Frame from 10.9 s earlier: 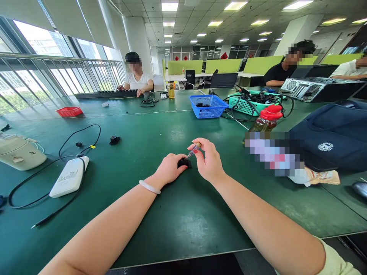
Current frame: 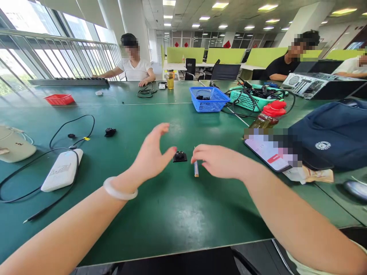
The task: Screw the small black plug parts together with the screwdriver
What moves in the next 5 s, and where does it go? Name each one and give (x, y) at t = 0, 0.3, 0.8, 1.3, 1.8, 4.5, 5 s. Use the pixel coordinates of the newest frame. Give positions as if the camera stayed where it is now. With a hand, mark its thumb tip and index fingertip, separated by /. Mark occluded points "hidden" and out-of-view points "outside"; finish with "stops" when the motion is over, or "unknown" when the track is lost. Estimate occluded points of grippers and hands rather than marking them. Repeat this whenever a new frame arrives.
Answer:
clear-handled tester screwdriver: (196, 165) (196, 163) (198, 156) (194, 158) (192, 161) stops

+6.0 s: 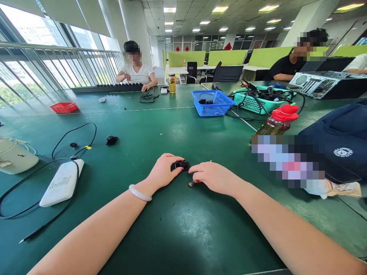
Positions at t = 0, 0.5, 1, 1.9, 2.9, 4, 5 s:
clear-handled tester screwdriver: (198, 175) (200, 167) (197, 171) (192, 178) (194, 180) (189, 186) (195, 179)
right hand: (199, 177)/(197, 185) (193, 177)/(191, 179) (202, 175)/(195, 177) (189, 184)/(192, 186) (188, 188)/(194, 186) (182, 199)/(190, 193) (190, 180)/(188, 184)

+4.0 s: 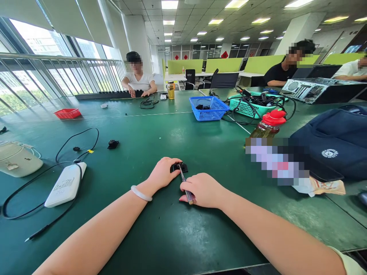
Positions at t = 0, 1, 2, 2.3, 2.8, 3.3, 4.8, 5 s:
clear-handled tester screwdriver: (186, 186) (191, 179) (189, 181) (189, 181) (188, 181) (189, 181) (183, 185) (192, 177)
right hand: (180, 199)/(187, 193) (186, 180)/(185, 184) (183, 182)/(189, 187) (183, 181)/(188, 186) (183, 183)/(187, 187) (183, 181)/(188, 187) (181, 190)/(182, 191) (188, 177)/(184, 177)

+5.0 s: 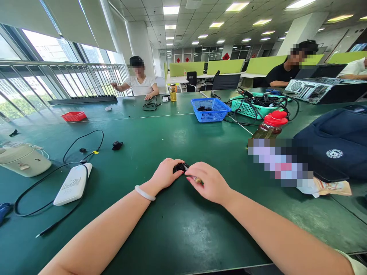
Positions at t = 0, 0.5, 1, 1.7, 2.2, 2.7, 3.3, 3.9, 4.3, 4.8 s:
clear-handled tester screwdriver: (194, 177) (199, 165) (197, 168) (196, 169) (187, 184) (191, 177) (185, 180) (198, 163) (197, 159) (188, 157)
tiny black plug insert with metal contacts: hidden hidden hidden hidden hidden hidden (183, 163) (186, 154) (191, 149) hidden
left hand: (181, 171)/(185, 164) (182, 171)/(185, 164) (182, 171)/(185, 164) (183, 171)/(185, 164) (180, 171)/(184, 163) (181, 171)/(184, 163) (179, 171)/(184, 159) (182, 171)/(180, 151) (182, 173)/(183, 156) (182, 174)/(185, 165)
right hand: (190, 177)/(186, 177) (199, 164)/(199, 162) (197, 168)/(196, 167) (197, 169)/(195, 168) (186, 186)/(183, 189) (190, 178)/(188, 180) (189, 190)/(182, 196) (198, 164)/(195, 164) (201, 155)/(200, 154) (185, 157)/(184, 155)

